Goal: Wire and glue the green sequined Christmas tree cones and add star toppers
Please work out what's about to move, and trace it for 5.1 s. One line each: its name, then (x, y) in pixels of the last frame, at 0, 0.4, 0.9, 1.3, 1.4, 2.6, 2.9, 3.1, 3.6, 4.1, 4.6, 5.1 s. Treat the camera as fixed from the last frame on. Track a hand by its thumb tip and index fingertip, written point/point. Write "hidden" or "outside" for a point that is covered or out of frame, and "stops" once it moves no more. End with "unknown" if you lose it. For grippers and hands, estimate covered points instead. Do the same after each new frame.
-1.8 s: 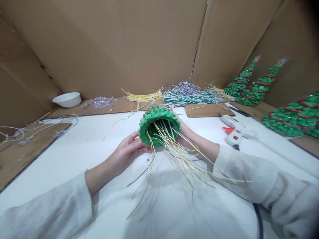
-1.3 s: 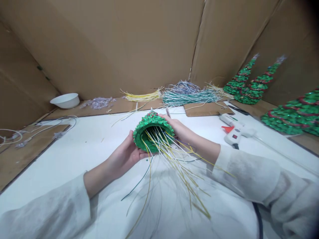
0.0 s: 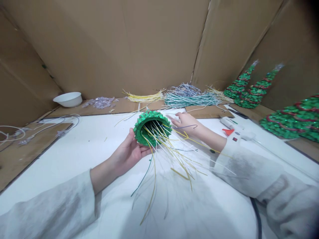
white hot glue gun with red trigger: (235, 129) (229, 128) (233, 127) (232, 118) (234, 112) (196, 161) (193, 157) (193, 156) (190, 155) (191, 156) (193, 155) (194, 151)
left hand: (134, 126)/(152, 132) (138, 128)/(150, 132) (145, 140)/(151, 129) (143, 136)/(151, 132) (141, 135)/(150, 132) (143, 135)/(149, 134) (147, 141)/(151, 131) (149, 144)/(150, 134) (152, 148)/(151, 134) (152, 149)/(152, 136) (151, 146)/(152, 137) (153, 148)/(152, 135)
right hand: (172, 120)/(175, 118) (222, 122)/(236, 134) (229, 131)/(244, 139) (230, 124)/(233, 131) (228, 123)/(230, 125) (193, 172)/(196, 176) (190, 169)/(189, 171) (190, 169)/(188, 170) (188, 167)/(186, 167) (188, 167)/(186, 163) (190, 168)/(185, 164) (190, 164)/(187, 164)

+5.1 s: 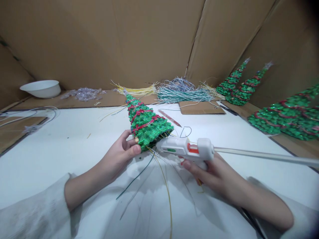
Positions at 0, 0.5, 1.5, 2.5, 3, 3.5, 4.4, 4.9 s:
right hand: (183, 162)/(179, 162) (186, 162)/(189, 170) (181, 162)/(176, 155) (183, 163)/(179, 162) (182, 162)/(177, 163) (182, 162)/(176, 158) (183, 163)/(180, 164) (184, 161)/(181, 161)

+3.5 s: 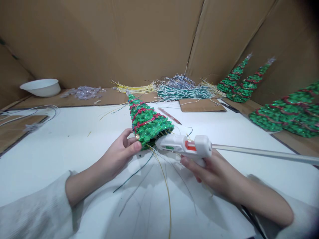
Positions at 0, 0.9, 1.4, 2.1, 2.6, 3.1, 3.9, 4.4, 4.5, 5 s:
right hand: (182, 159)/(176, 155) (182, 160)/(179, 161) (184, 158)/(181, 158) (182, 160)/(177, 157) (179, 162)/(176, 160) (179, 157)/(173, 157) (181, 152)/(181, 156) (182, 153)/(178, 153) (182, 153)/(178, 154) (182, 153)/(180, 156)

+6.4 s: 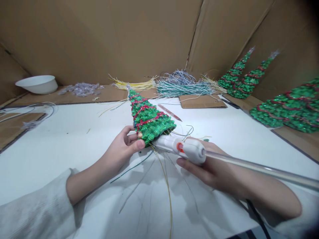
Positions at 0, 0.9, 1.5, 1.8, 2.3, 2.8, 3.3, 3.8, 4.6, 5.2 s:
white hot glue gun with red trigger: (179, 146) (181, 157) (177, 163) (172, 162) (170, 164) (185, 160) (178, 160) (170, 163) (229, 150) (240, 110)
left hand: (146, 140)/(143, 128) (144, 139)/(144, 129) (148, 144)/(143, 132) (146, 142)/(141, 132) (147, 142)/(143, 131) (147, 142)/(143, 131) (147, 143)/(142, 132) (147, 141)/(142, 132) (147, 141)/(142, 132) (138, 135)/(145, 124)
right hand: (179, 160)/(182, 162) (188, 166)/(186, 164) (193, 163)/(189, 165) (191, 159)/(189, 162) (186, 160)/(186, 160) (196, 157)/(191, 158) (194, 160)/(190, 159) (189, 156)/(190, 157) (216, 160)/(224, 158) (230, 112)/(225, 119)

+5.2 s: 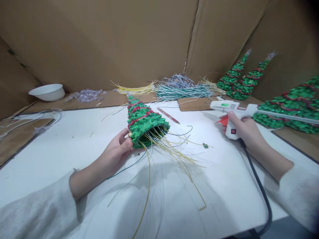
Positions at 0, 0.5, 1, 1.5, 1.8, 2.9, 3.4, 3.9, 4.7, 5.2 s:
green sequined Christmas tree cone with wires: (145, 123) (141, 124) (135, 120) (139, 124) (141, 125) (139, 123) (136, 121) (135, 120) (123, 114) (121, 113)
white hot glue gun with red trigger: (234, 113) (231, 114) (228, 115) (226, 115) (226, 116) (227, 119) stops
left hand: (134, 139)/(142, 127) (115, 125)/(138, 126) (110, 119)/(136, 124) (116, 123)/(137, 127) (117, 126)/(137, 128) (114, 121)/(137, 125) (113, 120)/(138, 124) (110, 118)/(136, 123) (114, 134)/(123, 121) (104, 132)/(118, 122)

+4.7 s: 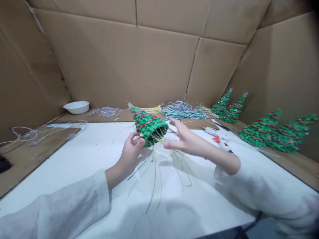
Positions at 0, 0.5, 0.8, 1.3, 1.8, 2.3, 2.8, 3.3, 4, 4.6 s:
green sequined Christmas tree cone with wires: (148, 127) (145, 126) (148, 129) (144, 125) (137, 119) (156, 128) (165, 129) (146, 123) (143, 138) (145, 139)
left hand: (145, 139)/(145, 132) (139, 137)/(143, 132) (133, 130)/(145, 130) (128, 125)/(145, 130) (122, 119)/(141, 124) (146, 158)/(151, 127) (155, 159)/(156, 129) (141, 140)/(141, 127) (129, 154)/(136, 140) (132, 157)/(139, 143)
right hand: (161, 146)/(167, 120) (147, 147)/(154, 131) (154, 149)/(154, 145) (152, 141)/(156, 140) (145, 131)/(155, 135) (177, 153)/(178, 147) (185, 137)/(176, 137) (171, 143)/(168, 140) (152, 122)/(152, 122) unknown

